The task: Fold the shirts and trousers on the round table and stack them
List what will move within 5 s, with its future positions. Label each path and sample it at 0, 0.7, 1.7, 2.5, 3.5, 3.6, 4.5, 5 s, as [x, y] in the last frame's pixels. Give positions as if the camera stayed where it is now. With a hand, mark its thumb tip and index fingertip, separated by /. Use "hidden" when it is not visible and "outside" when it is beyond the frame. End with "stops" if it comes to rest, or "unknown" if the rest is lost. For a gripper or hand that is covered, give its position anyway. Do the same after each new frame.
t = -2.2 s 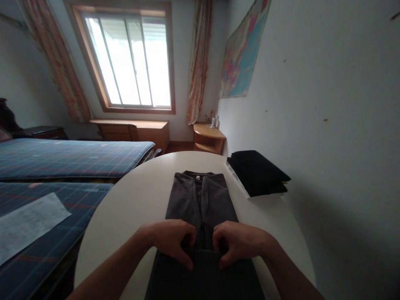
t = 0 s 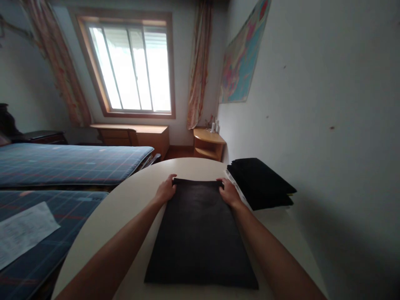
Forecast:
dark grey shirt: [200, 229] [199, 226] [201, 227] [198, 225] [198, 226] [198, 226] [199, 224] [195, 260]
left hand: [174, 186]/[176, 176] [191, 197]/[191, 187] [173, 202]/[178, 193] [171, 206]/[171, 193] [175, 205]/[176, 192] [180, 211]/[182, 198] [174, 207]/[177, 199] [172, 203]/[174, 199]
right hand: [221, 188]/[216, 179] [201, 196]/[201, 186] outside/[151, 262] [220, 206]/[218, 198] [210, 206]/[209, 194] [211, 207]/[212, 197] [179, 278]/[180, 268] outside

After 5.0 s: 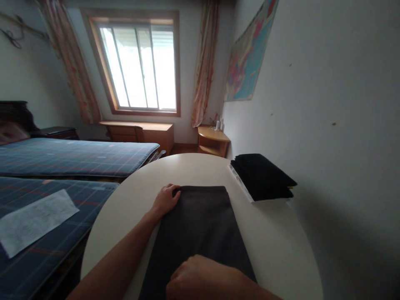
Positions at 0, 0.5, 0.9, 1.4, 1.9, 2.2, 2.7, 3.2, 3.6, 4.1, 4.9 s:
dark grey shirt: [200, 238] [200, 242] [199, 242] [199, 243] [199, 240] [200, 239] [204, 214] [204, 207] [204, 215] [204, 219] [205, 220]
left hand: [179, 192]/[181, 188] [179, 193]/[178, 184] [173, 193]/[171, 186] [172, 194]/[172, 191] [174, 189]/[172, 188] [175, 193]/[172, 193] [176, 179]/[174, 177] [170, 179]/[171, 177] [165, 204]/[161, 202] [162, 218]/[164, 210] [174, 203]/[181, 195]
right hand: outside [203, 209]/[202, 196] [222, 195]/[224, 191] [225, 194]/[225, 192] [226, 189]/[226, 184] [229, 190]/[228, 186] [232, 178]/[232, 172] [239, 179]/[235, 174] [244, 211]/[239, 202] [244, 235]/[236, 223] [234, 206]/[228, 194]

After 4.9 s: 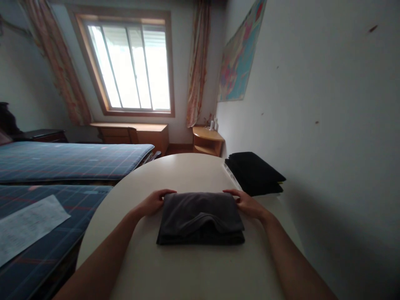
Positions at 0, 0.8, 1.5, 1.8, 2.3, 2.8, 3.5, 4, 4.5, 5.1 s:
dark grey shirt: [201, 217] [200, 216] [198, 217] [197, 219] [198, 217] [199, 222] [202, 233] [211, 226] [231, 180] [253, 165]
left hand: [169, 203]/[177, 195] [167, 198]/[177, 192] [168, 196]/[174, 193] [191, 208]/[196, 194] [193, 221]/[196, 197] [178, 196]/[175, 192] [185, 197]/[182, 186] [189, 196]/[188, 190] [186, 202]/[184, 193] [186, 204]/[185, 195]

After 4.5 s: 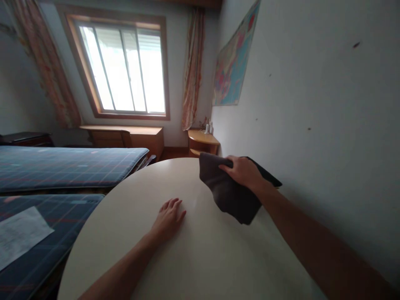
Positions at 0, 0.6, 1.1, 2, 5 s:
dark grey shirt: [230, 188] [250, 170] [251, 168] [255, 172] [200, 211]
right hand: [220, 166]/[225, 162] [249, 160]/[257, 158] [242, 164]/[247, 162] [202, 213]/[205, 199] [238, 177]/[239, 171]

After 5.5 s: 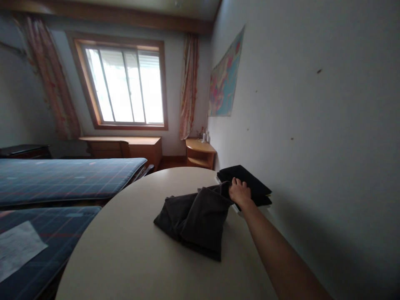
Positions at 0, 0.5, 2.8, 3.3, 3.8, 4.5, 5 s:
dark grey shirt: [195, 218] [194, 217] [188, 250] [189, 260] [202, 225] [186, 247] outside
plain black garment: [249, 181] [249, 181] [249, 181] [249, 181] [249, 181] [244, 183] [216, 193]
right hand: [231, 185]/[234, 178] [234, 186]/[233, 184] [244, 115]/[239, 113] [215, 258]/[211, 243] [211, 165]/[203, 164] [241, 190]/[242, 189] [245, 136]/[237, 135]

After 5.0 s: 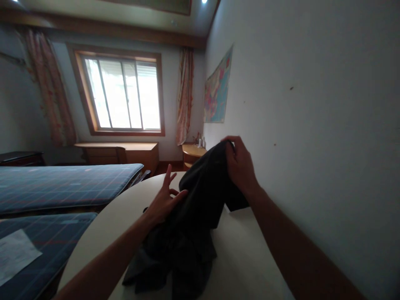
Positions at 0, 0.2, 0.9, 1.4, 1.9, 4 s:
plain black garment: [203, 192] [194, 199] [177, 202] [167, 224] [170, 227] [170, 227]
black garment with yellow and white print: [238, 200] [238, 200] [238, 200] [231, 186] [232, 179] [169, 214]
left hand: [187, 191]/[178, 171] [175, 161]/[177, 160] [181, 168]/[184, 164] [187, 221]/[186, 211] [181, 208]/[178, 195] [183, 202]/[179, 189]
right hand: [226, 144]/[220, 143] [212, 144]/[209, 141] [201, 172]/[196, 169] [230, 190]/[232, 191] [242, 158]/[239, 161] [202, 176]/[198, 173]

